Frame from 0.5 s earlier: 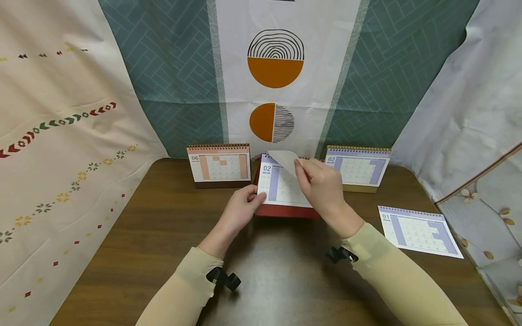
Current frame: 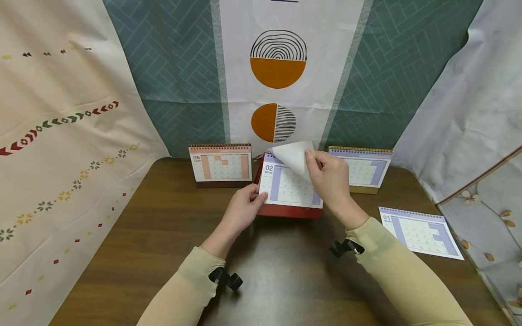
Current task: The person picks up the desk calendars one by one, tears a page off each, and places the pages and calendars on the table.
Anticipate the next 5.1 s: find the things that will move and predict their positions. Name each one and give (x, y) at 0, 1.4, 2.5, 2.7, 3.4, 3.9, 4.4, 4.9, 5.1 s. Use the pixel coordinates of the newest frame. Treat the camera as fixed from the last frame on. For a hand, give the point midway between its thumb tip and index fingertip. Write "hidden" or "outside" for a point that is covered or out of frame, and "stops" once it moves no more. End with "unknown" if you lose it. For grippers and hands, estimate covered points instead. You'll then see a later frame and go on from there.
purple January calendar page: (296, 158) (331, 153) (359, 142) (363, 144) (367, 138) (370, 136) (395, 127) (386, 149) (386, 156)
left hand: (265, 194) (263, 194) (259, 194) (261, 196) (263, 196) (268, 195) (253, 196) stops
right hand: (307, 161) (346, 134) (377, 126) (381, 127) (384, 121) (385, 116) (411, 112) (399, 128) (400, 136)

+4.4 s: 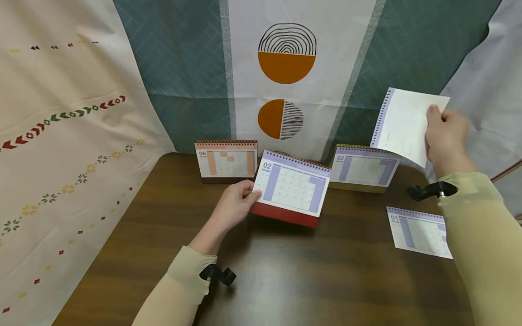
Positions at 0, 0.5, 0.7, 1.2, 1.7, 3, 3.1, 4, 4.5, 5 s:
purple January calendar page: (407, 125) (397, 148) (396, 155) (401, 174) (421, 190) (413, 211) (410, 212) (417, 221) (418, 225) (422, 234)
right hand: (424, 110) (411, 126) (412, 135) (411, 154) (430, 174) (416, 209) (415, 212) (403, 240) (396, 243) (382, 222)

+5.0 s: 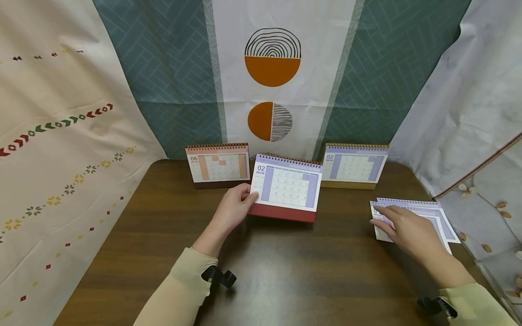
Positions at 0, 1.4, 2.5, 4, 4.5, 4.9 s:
purple desk calendar with red base: (285, 187) (285, 191) (286, 189) (286, 179) stops
right hand: (372, 217) (316, 195) (314, 193) (311, 187) (313, 188) (310, 192)

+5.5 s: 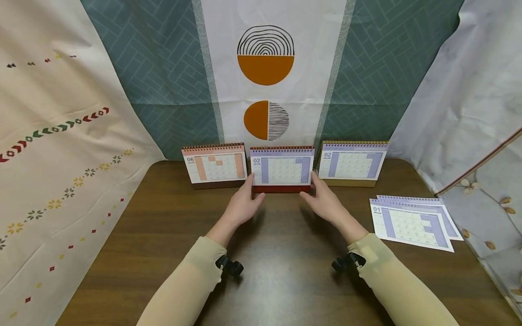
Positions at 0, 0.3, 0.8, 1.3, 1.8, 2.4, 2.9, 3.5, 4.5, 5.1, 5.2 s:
left hand: (256, 183) (258, 180) (260, 178) (261, 177) (258, 181) (247, 183) (231, 186) (203, 176) (184, 176) stops
right hand: (305, 181) (305, 177) (305, 176) (304, 175) (304, 178) (294, 179) (280, 181) (259, 183) (242, 182) stops

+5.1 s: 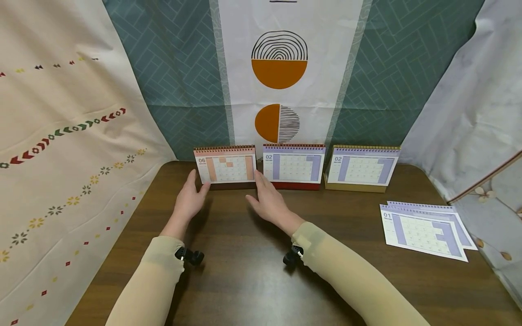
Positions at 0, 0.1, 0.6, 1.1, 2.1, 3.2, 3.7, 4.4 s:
pink desk calendar with brown base: (226, 168) (226, 168) (226, 168) (224, 172) (218, 180) (248, 172) (273, 171) (291, 172)
left hand: (197, 176) (198, 176) (200, 177) (198, 185) (189, 190) (217, 181) (242, 179) (261, 180)
right hand: (249, 182) (248, 182) (248, 181) (248, 184) (248, 188) (281, 183) (305, 185) (322, 186)

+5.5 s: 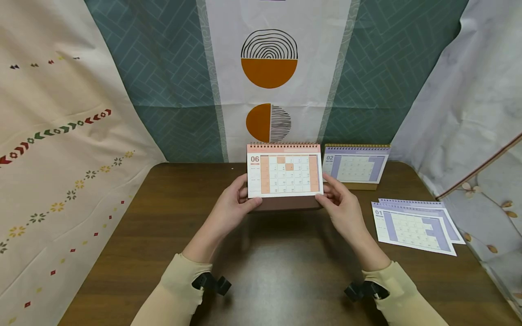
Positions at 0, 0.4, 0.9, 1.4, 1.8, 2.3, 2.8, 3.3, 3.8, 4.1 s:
right hand: (317, 185) (318, 183) (316, 184) (316, 185) (314, 187) (312, 188) (307, 193) (315, 187) (319, 184) (319, 183)

